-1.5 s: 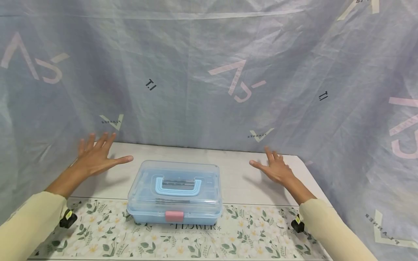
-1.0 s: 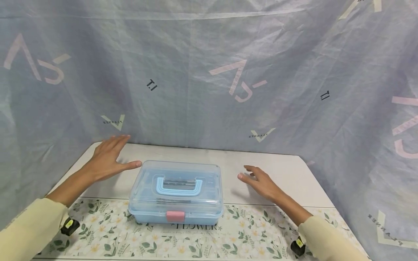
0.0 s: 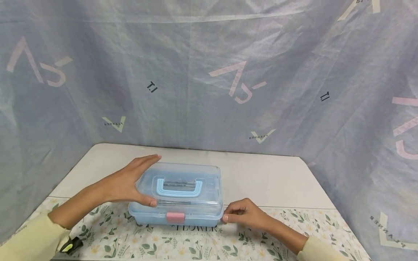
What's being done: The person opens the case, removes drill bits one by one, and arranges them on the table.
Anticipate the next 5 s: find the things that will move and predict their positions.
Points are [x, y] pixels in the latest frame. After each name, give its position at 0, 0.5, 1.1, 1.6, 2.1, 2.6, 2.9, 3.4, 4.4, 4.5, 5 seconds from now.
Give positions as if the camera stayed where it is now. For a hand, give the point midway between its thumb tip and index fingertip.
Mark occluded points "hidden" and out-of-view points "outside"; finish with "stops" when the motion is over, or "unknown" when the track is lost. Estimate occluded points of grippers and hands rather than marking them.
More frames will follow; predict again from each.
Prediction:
right hand: [224, 219] [214, 228] [196, 228] [184, 224] [181, 222] [178, 223] [179, 224] [178, 225] [199, 240] [204, 240] [225, 217]

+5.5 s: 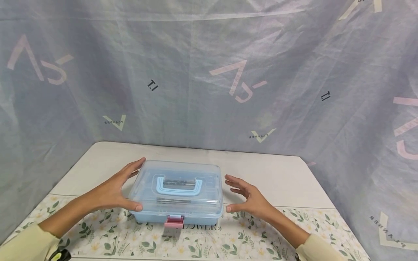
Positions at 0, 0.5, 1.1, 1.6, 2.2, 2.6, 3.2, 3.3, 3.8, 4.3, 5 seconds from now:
blue plastic case with clear lid: [176, 192] [176, 192] [176, 191] [177, 190] [176, 189] [177, 189] [177, 189] [177, 189] [177, 186] [177, 183] [178, 180]
black and silver drill bit: hidden hidden hidden hidden hidden hidden hidden [180, 178] [180, 174] [181, 170] [181, 164]
left hand: [144, 181] [139, 185] [141, 179] [140, 171] [140, 169] [140, 167] [140, 167] [140, 166] [138, 164] [138, 160] [142, 153]
right hand: [226, 191] [221, 191] [221, 186] [222, 180] [221, 181] [222, 179] [222, 175] [223, 174] [222, 168] [223, 163] [223, 158]

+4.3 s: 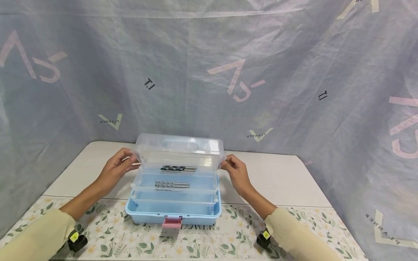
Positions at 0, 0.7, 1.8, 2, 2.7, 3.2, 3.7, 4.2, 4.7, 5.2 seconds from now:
black and silver drill bit: hidden [179, 160] [180, 155] [180, 153] [181, 148] [182, 144] [184, 142] [185, 138] stops
black and silver drill bit: [178, 170] [179, 163] [179, 157] [179, 156] [181, 150] [182, 147] [182, 144] stops
left hand: [135, 159] [139, 153] [141, 151] [142, 151] [143, 149] [145, 150] [147, 154] [147, 158] stops

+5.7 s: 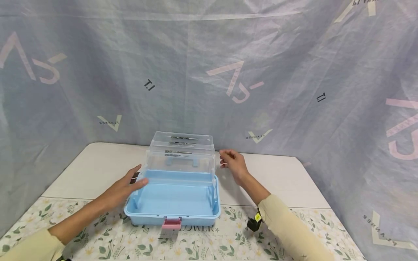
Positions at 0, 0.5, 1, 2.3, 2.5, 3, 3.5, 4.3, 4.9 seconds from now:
black and silver drill bit: [184, 138] [184, 138] [184, 138] [186, 140] [187, 139] [193, 138] [198, 141] [211, 134] [226, 140]
left hand: [143, 172] [147, 186] [149, 189] unknown
right hand: [220, 153] [215, 140] [204, 139] [198, 142] [199, 141] [205, 139] [210, 139] [223, 135] [239, 141]

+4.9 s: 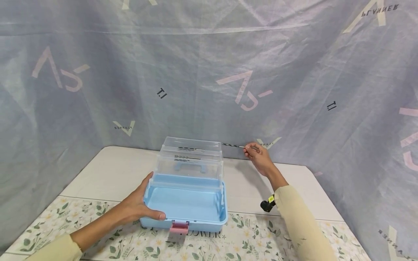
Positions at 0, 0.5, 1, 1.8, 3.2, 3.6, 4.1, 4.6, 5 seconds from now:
black and silver drill bit: [234, 146] [246, 155] [249, 165] [248, 166] [255, 163] stops
right hand: [247, 148] [259, 157] [260, 166] [259, 166] [246, 148] [228, 142] [209, 142] [203, 147] [202, 148]

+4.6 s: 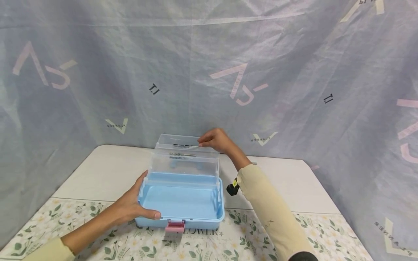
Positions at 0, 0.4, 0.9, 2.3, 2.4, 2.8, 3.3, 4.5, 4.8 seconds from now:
black and silver drill bit: [186, 146] [186, 146] [189, 143] [199, 141] [199, 141] [206, 140] [217, 140] [244, 158] [245, 166]
right hand: [199, 144] [198, 145] [199, 144] [210, 141] [212, 141] [218, 142] [229, 144] [254, 162] [256, 167]

